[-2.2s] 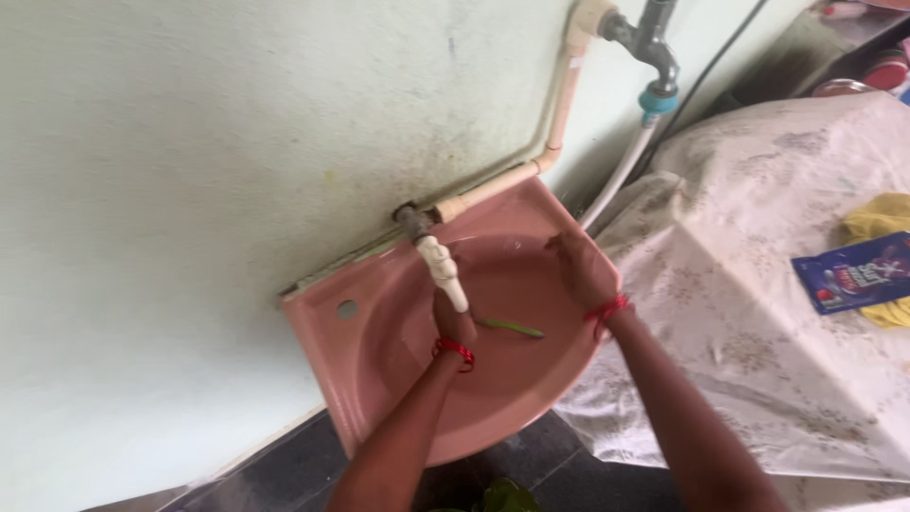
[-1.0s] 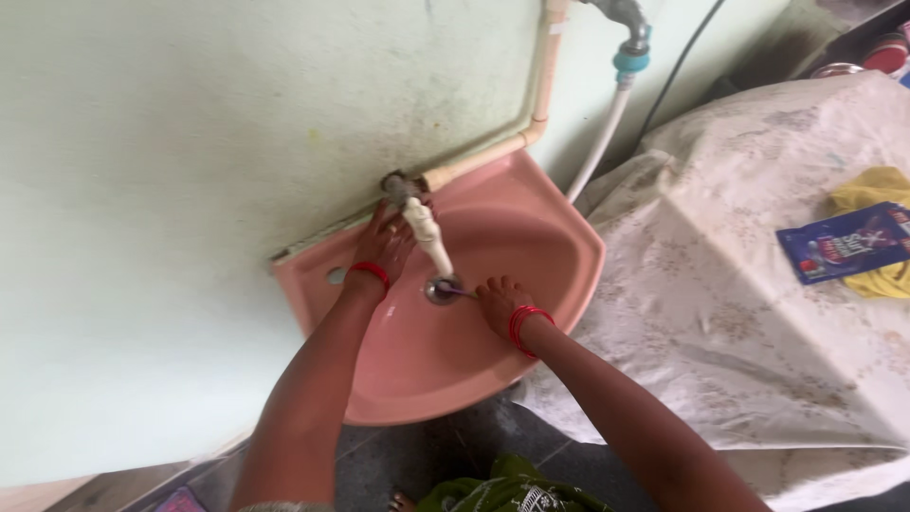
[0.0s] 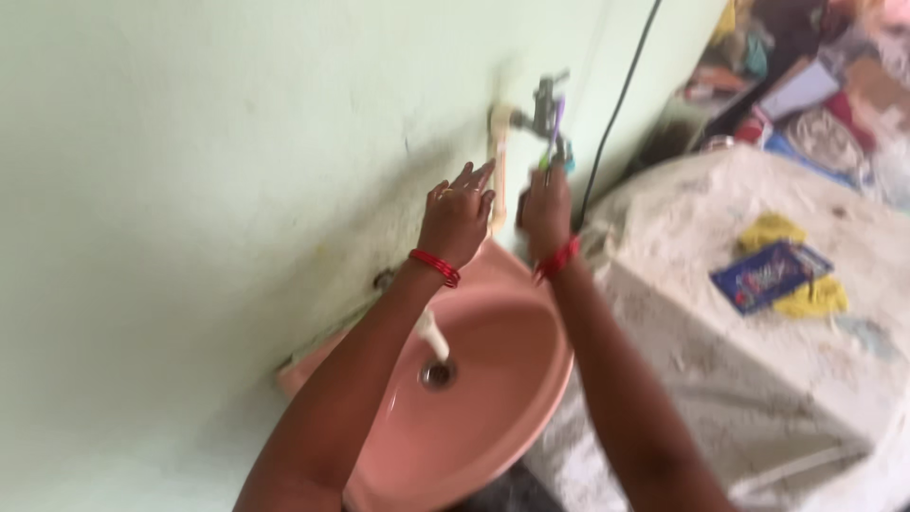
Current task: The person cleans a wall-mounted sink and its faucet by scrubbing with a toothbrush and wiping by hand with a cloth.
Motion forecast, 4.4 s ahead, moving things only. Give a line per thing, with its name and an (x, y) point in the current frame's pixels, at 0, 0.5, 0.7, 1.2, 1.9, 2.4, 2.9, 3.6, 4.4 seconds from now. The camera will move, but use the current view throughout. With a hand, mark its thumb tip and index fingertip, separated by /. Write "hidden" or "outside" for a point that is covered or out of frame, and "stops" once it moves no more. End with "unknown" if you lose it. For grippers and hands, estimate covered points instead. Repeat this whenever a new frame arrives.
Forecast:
purple and green toothbrush: (546, 159) (556, 141) (545, 160) (573, 145) (596, 121) (587, 129) (589, 117) (597, 120) (601, 116)
left hand: (487, 191)/(490, 160) (502, 123)/(501, 90) (511, 113)/(508, 98) (513, 110)/(518, 103) (520, 117)/(522, 101) (532, 120)/(518, 103) (531, 119)/(519, 99) stops
right hand: (546, 166)/(532, 176) (547, 155)/(535, 171) (534, 175)/(522, 187) (580, 165)/(568, 172) (595, 140)/(590, 151) (590, 139)/(588, 140) (590, 134)/(587, 138) (592, 130)/(593, 136) (591, 129)/(586, 124)

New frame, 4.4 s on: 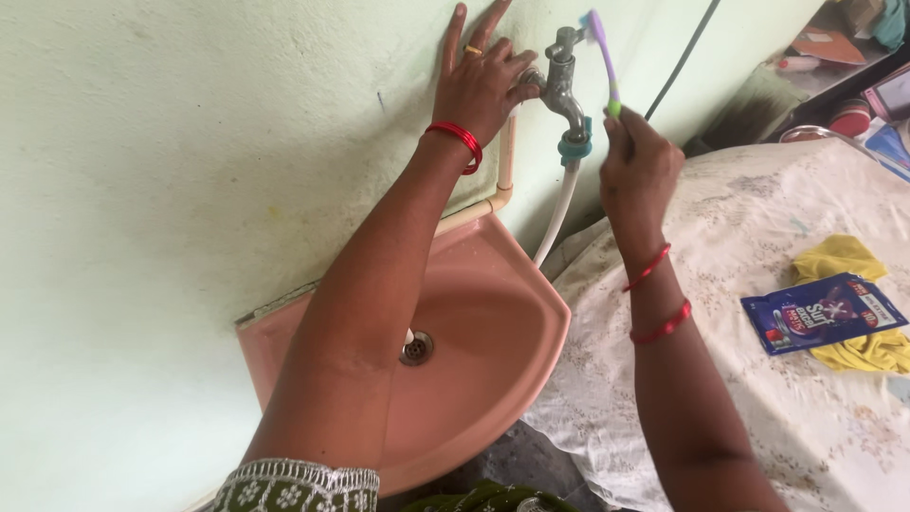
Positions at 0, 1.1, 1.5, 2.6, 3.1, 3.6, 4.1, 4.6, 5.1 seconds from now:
purple and green toothbrush: (614, 105) (594, 138) (588, 108) (531, 117) (584, 146) (565, 196) (560, 187) (565, 155) (573, 175)
left hand: (538, 86)/(533, 52) (546, 92)/(543, 73) (545, 93)/(534, 70) (501, 104)/(463, 95) (517, 127)/(485, 110) (517, 129)/(526, 121) (515, 119)/(521, 118) (530, 111)/(529, 112) (534, 111)/(525, 110)
right hand: (612, 112)/(608, 104) (595, 146)/(596, 162) (587, 116)/(588, 134) (539, 126)/(529, 123) (592, 154)/(575, 172) (563, 194)/(551, 216) (560, 195)/(542, 216) (567, 166)/(550, 191) (573, 174)/(558, 199)

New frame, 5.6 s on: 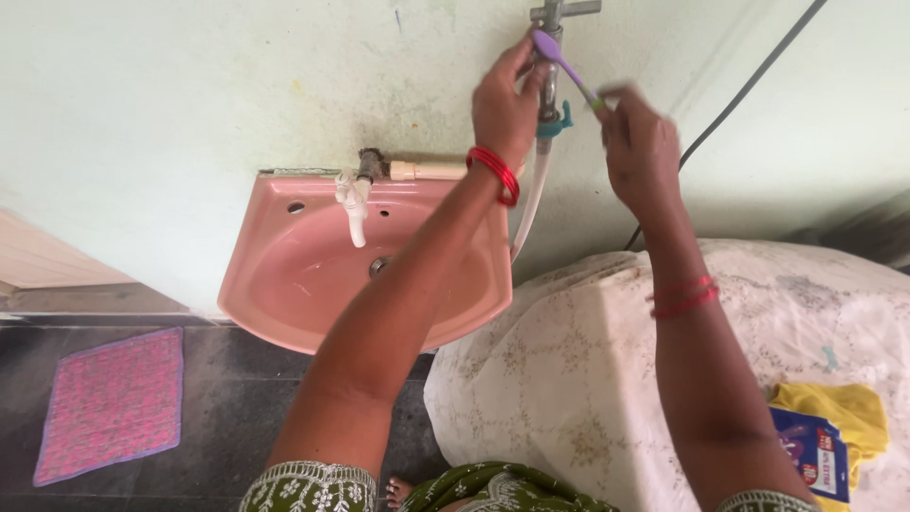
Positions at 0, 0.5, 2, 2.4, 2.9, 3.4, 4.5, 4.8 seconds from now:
purple and green toothbrush: (594, 101) (600, 72) (573, 123) (566, 122) (565, 112) (591, 113) (587, 132) (570, 138)
left hand: (546, 64)/(536, 31) (543, 12)/(563, 18) (568, 12)/(559, 19) (570, 11)/(565, 13) (572, 14)/(562, 25) (559, 16)/(562, 11) (536, 57)/(537, 49) (538, 61)/(534, 45)
right hand: (611, 108)/(603, 108) (608, 95)/(602, 95) (588, 110)/(569, 143) (579, 115)/(558, 149) (573, 113)/(550, 146) (593, 112)/(599, 152) (588, 132)/(577, 139) (570, 145)/(571, 150)

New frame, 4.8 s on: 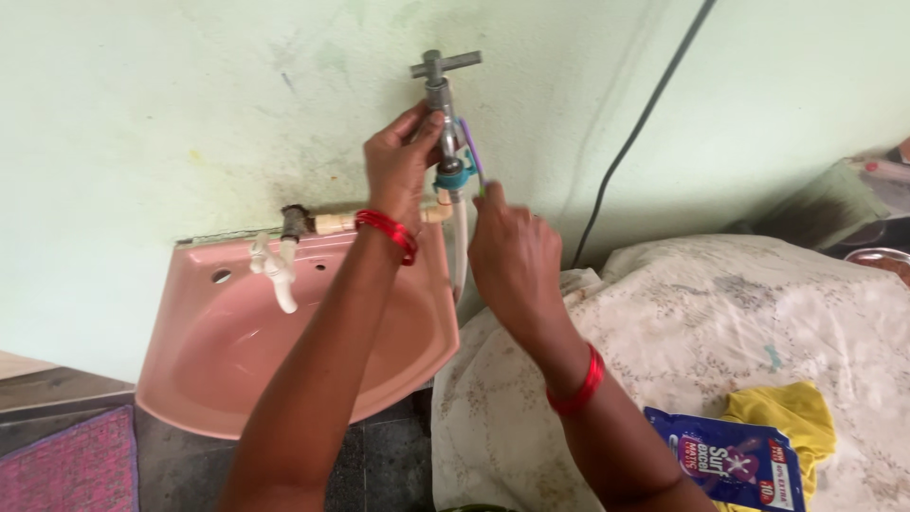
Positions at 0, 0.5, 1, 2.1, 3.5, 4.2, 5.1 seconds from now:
purple and green toothbrush: (482, 188) (511, 175) (514, 126) (501, 131) (432, 127) (468, 130) (436, 190)
left hand: (443, 115)/(440, 99) (453, 122)/(443, 100) (424, 121)/(446, 104) (433, 104)/(432, 111) (427, 136)/(436, 144) (463, 139)/(480, 159) (462, 157)/(452, 163)
right hand: (482, 196)/(486, 198) (512, 173)/(506, 189) (531, 125)/(523, 125) (525, 124)/(499, 114) (469, 168)/(476, 121) (473, 173)/(484, 128) (478, 166)/(486, 121)

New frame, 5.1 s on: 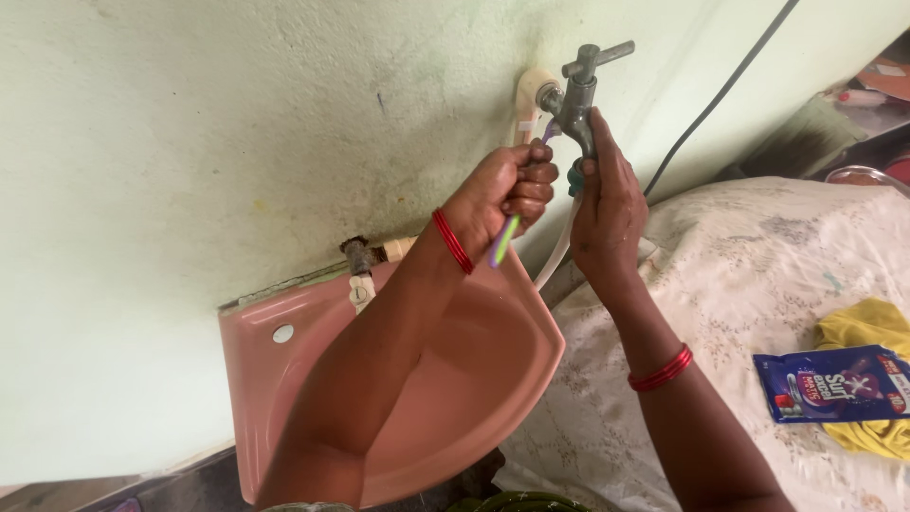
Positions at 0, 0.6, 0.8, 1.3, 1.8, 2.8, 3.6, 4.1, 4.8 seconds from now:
purple and green toothbrush: (525, 196) (548, 206) (556, 226) (522, 144) (486, 140) (492, 149) (551, 185) (565, 220) (611, 152)
left hand: (546, 157)/(543, 164) (549, 158)/(541, 162) (550, 170)/(550, 174) (523, 140)/(529, 166) (524, 115)/(519, 112) (523, 122)/(520, 112) (550, 192)/(546, 203) (546, 186)/(561, 181) (569, 74)/(586, 65)
right hand: (593, 162)/(598, 114) (581, 172)/(596, 114) (576, 175)/(594, 118) (592, 167)/(592, 117) (593, 166)/(593, 117) (595, 167)/(595, 114) (600, 164)/(601, 117) (591, 240)/(581, 216) (622, 168)/(614, 171)

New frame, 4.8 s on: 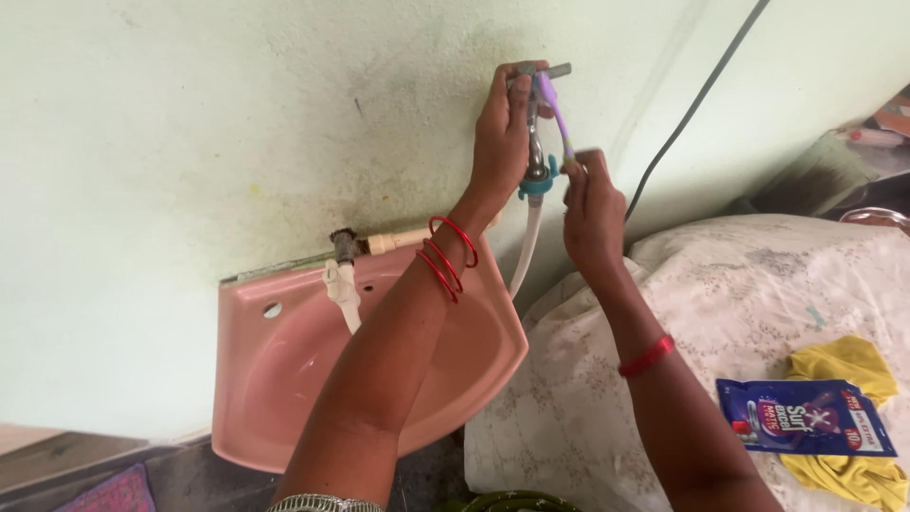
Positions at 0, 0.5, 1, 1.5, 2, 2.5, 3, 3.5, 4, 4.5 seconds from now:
purple and green toothbrush: (569, 152) (555, 177) (550, 170) (503, 286) (464, 285) (451, 300) (477, 311) (505, 328) stops
white plastic tap handle: (336, 280) (336, 280) (336, 280) (335, 251) (372, 268) (359, 275) (365, 271) (366, 279) stops
left hand: (524, 76)/(545, 69) (520, 116)/(483, 91) (509, 123)/(500, 108) (372, 239)/(376, 230) (383, 267)/(394, 270) (359, 272)/(370, 281) (361, 269)/(367, 284) (356, 279)/(363, 292) (326, 288)/(342, 275) (438, 335)/(450, 341)
right hand: (576, 168)/(572, 171) (563, 178)/(554, 209) (557, 175)/(547, 210) (511, 284)/(510, 282) (468, 317)/(458, 285) (453, 322)/(449, 289) (472, 329)/(474, 291) (504, 338)/(507, 315) (506, 336)/(511, 322) (506, 333)/(511, 324)

